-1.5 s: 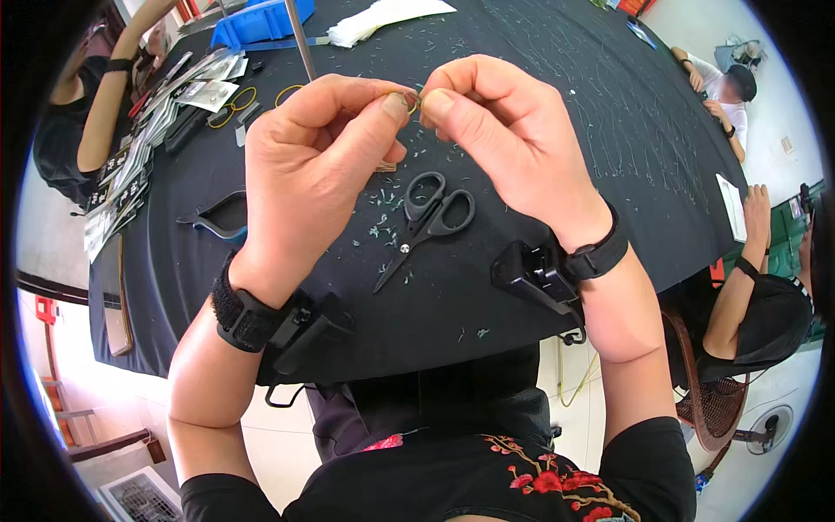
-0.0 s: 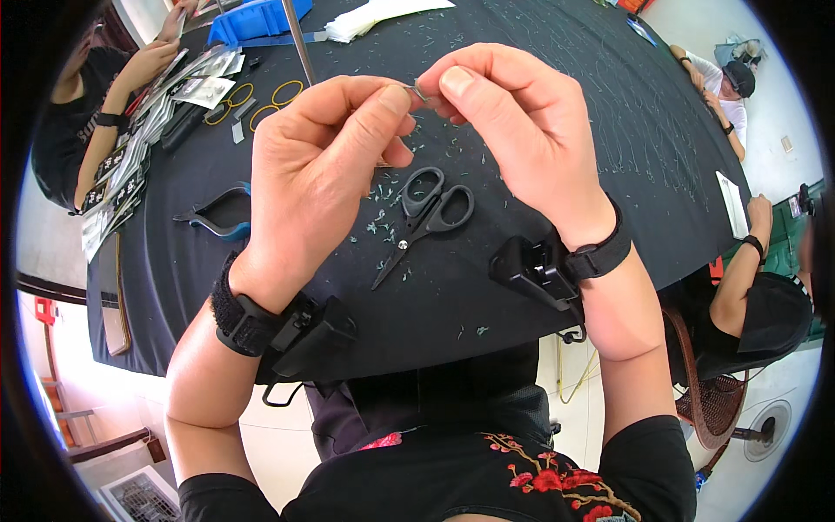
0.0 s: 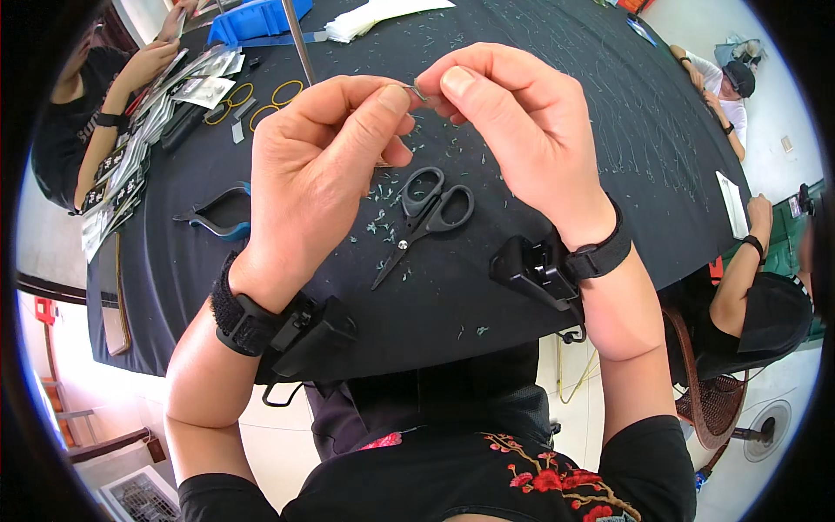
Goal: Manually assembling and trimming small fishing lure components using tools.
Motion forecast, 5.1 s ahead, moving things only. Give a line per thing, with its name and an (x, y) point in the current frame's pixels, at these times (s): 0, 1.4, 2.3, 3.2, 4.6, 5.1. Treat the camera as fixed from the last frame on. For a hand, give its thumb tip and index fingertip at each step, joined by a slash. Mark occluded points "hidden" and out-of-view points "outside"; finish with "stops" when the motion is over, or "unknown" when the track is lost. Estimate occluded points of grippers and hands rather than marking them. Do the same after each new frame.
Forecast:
small fishing hook with green line: (417, 91) (408, 95) (406, 97) (410, 100) (434, 145) (428, 135)
left hand: (393, 96)/(407, 96) (376, 89)/(402, 81) (386, 99)/(398, 85) (392, 107)/(403, 88) (415, 135)/(430, 151) (405, 130)/(427, 130)
right hand: (450, 85)/(435, 85) (437, 116)/(438, 107) (425, 123)/(407, 102) (424, 117)/(419, 120) (449, 147)/(424, 127) (444, 133)/(433, 118)

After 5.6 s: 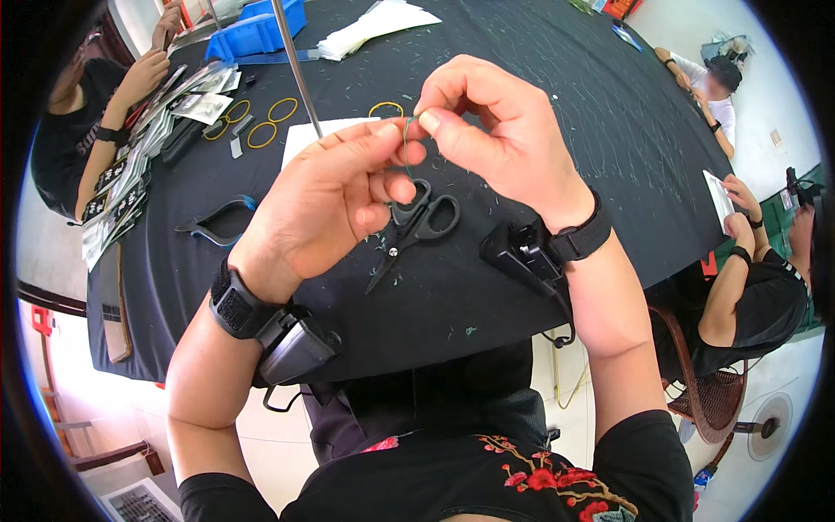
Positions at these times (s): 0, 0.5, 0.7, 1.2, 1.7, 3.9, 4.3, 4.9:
small fishing hook with green line: (410, 125) (442, 94) (478, 70) (498, 46) (425, 100) (450, 90) (402, 135) (414, 108)
left hand: (385, 127)/(411, 132) (406, 133)/(416, 144) (404, 134)/(419, 143) (386, 126)/(390, 103) (406, 126)/(409, 114) (385, 298)/(391, 317) (335, 400)/(399, 422) (164, 93)/outside
right hand: (428, 129)/(427, 116) (481, 71)/(479, 60) (547, 30)/(536, 27) (534, 29)/(525, 33) (443, 107)/(443, 94) (475, 79)/(479, 70) (418, 128)/(420, 122) (439, 114)/(439, 107)

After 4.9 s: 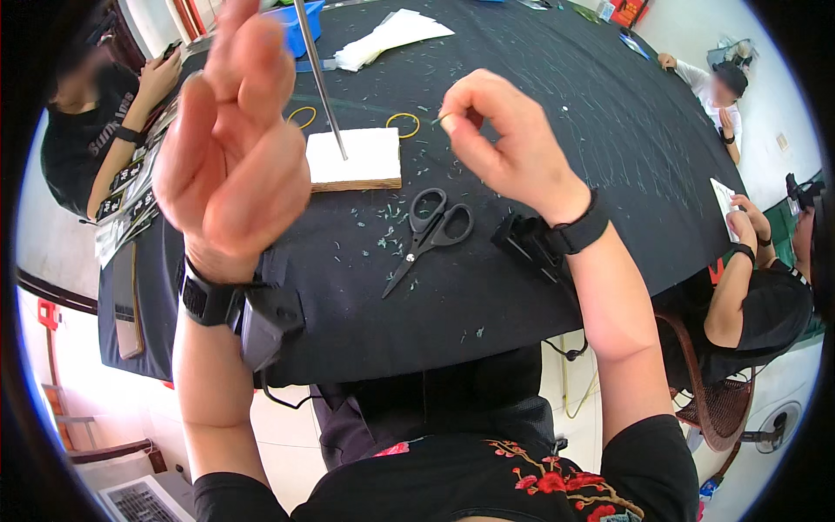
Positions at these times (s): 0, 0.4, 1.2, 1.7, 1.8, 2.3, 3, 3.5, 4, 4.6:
small fishing hook with green line: (436, 121) (480, 79) (474, 115) (455, 111) (435, 125) (443, 139) (422, 136) (429, 149) stops
left hand: (205, 96)/outside (291, 69)/(371, 57) (376, 116)/(413, 102) (391, 123)/(434, 129) (373, 110)/(416, 108) (426, 146)/(442, 153) (412, 153)/(411, 153) (416, 171)/(408, 171) (413, 170)/(402, 175) (412, 169)/(398, 181)
right hand: (457, 127)/(457, 120) (510, 81)/(511, 78) (492, 114)/(495, 107) (472, 118)/(477, 107) (463, 130)/(466, 121) (460, 129)/(455, 120) (455, 144)/(438, 130) (446, 153)/(443, 144) (449, 159)/(455, 153) (447, 147)/(447, 160)

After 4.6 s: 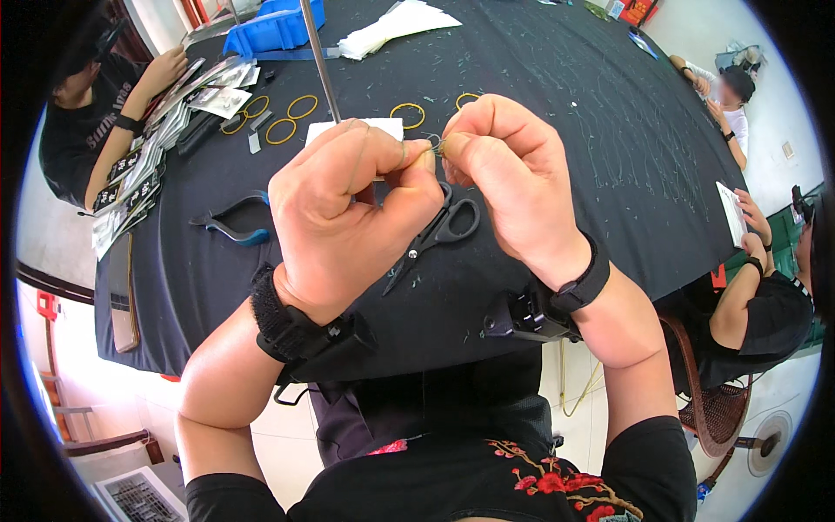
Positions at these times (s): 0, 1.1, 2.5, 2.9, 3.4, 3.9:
small fishing hook with green line: (436, 145) (437, 152) (436, 146) (428, 141) (440, 146) (423, 126)
left hand: (414, 161)/(399, 173) (424, 170)/(417, 164) (419, 166)/(417, 158) (411, 158)/(408, 149) (418, 165)/(420, 157) (412, 144)/(412, 147)
right hand: (452, 139)/(452, 152) (461, 140)/(455, 163) (460, 135)/(451, 148) (449, 128)/(438, 140) (460, 128)/(454, 149) (453, 124)/(437, 130)

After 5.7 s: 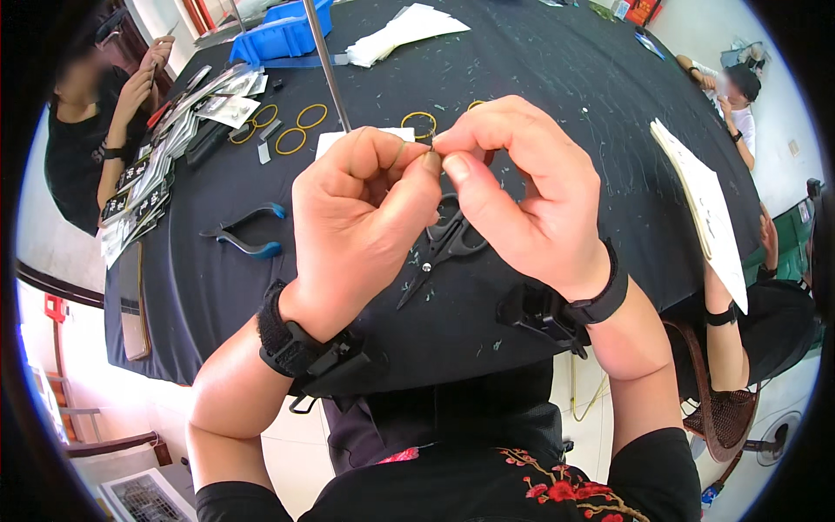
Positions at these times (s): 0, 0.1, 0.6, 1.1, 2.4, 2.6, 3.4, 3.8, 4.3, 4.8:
small fishing hook with green line: (432, 146) (433, 148) (439, 157) (438, 148) (631, 148) (623, 142) (548, 154) (539, 166) (522, 191) (503, 230)
folded white paper with tied hooks: (702, 209) (702, 209) (702, 209) (702, 209) (673, 172) (666, 168) (602, 162) (602, 163) (594, 184) (587, 223)
left hand: (431, 161)/(427, 166) (434, 167)/(426, 173) (437, 176)/(414, 183) (431, 167)/(421, 175) (645, 159)/(626, 153) (638, 154)/(619, 145) (555, 162)/(548, 153) (548, 171)/(536, 169) (528, 201)/(516, 194) (509, 240)/(501, 237)
right hand: (464, 161)/(457, 146) (457, 166)/(453, 143) (451, 171)/(467, 166) (461, 161)/(473, 159) (696, 165)/(685, 177) (696, 165)/(686, 168) (626, 131)/(618, 142) (633, 138)/(631, 145) (632, 157)/(640, 163) (638, 197)/(638, 198)

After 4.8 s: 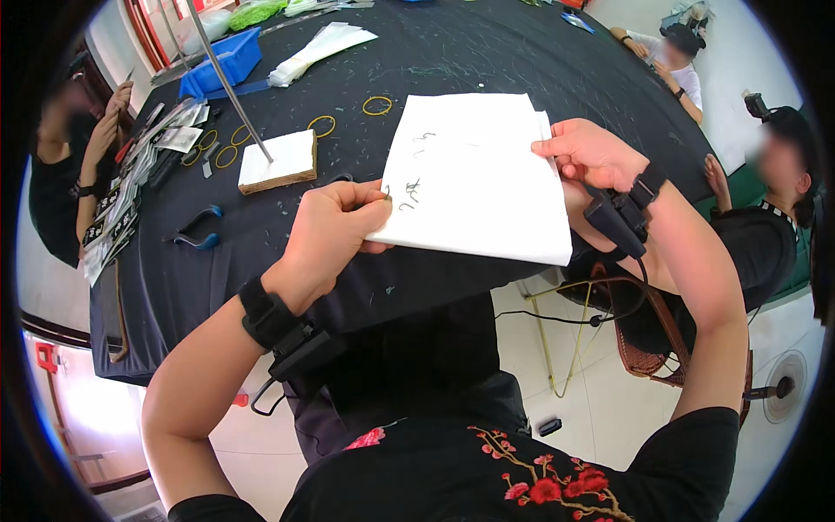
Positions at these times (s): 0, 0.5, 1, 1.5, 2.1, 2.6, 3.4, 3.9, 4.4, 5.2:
small fishing hook with green line: (388, 194) (369, 236) (290, 287) (144, 358) hidden hidden (226, 290) (235, 298) (237, 302) (249, 302)
folded white paper with tied hooks: (472, 176) (457, 224) (380, 248) (181, 318) (132, 255) stops
thin green fishing line: hidden hidden hidden hidden hidden hidden hidden (405, 172) (406, 177) (313, 137)
left hand: (390, 200)/(390, 202) (367, 246)/(371, 251) (281, 301)/(289, 296) (140, 371)/(146, 362) (107, 311)/(112, 304) (84, 331)/(84, 323) (220, 298)/(224, 290) (227, 305)/(230, 298) (228, 308)/(230, 302) (239, 310)/(238, 302)
right hand: (535, 148)/(537, 150) (536, 189)/(530, 181) (493, 193)/(481, 166) (238, 221)/(246, 194) (151, 221)/(154, 219) (231, 269)/(234, 250) (462, 22)/(463, 12) (426, 139)/(482, 135) (439, 227)/(454, 217) (288, 38)/(306, 28)

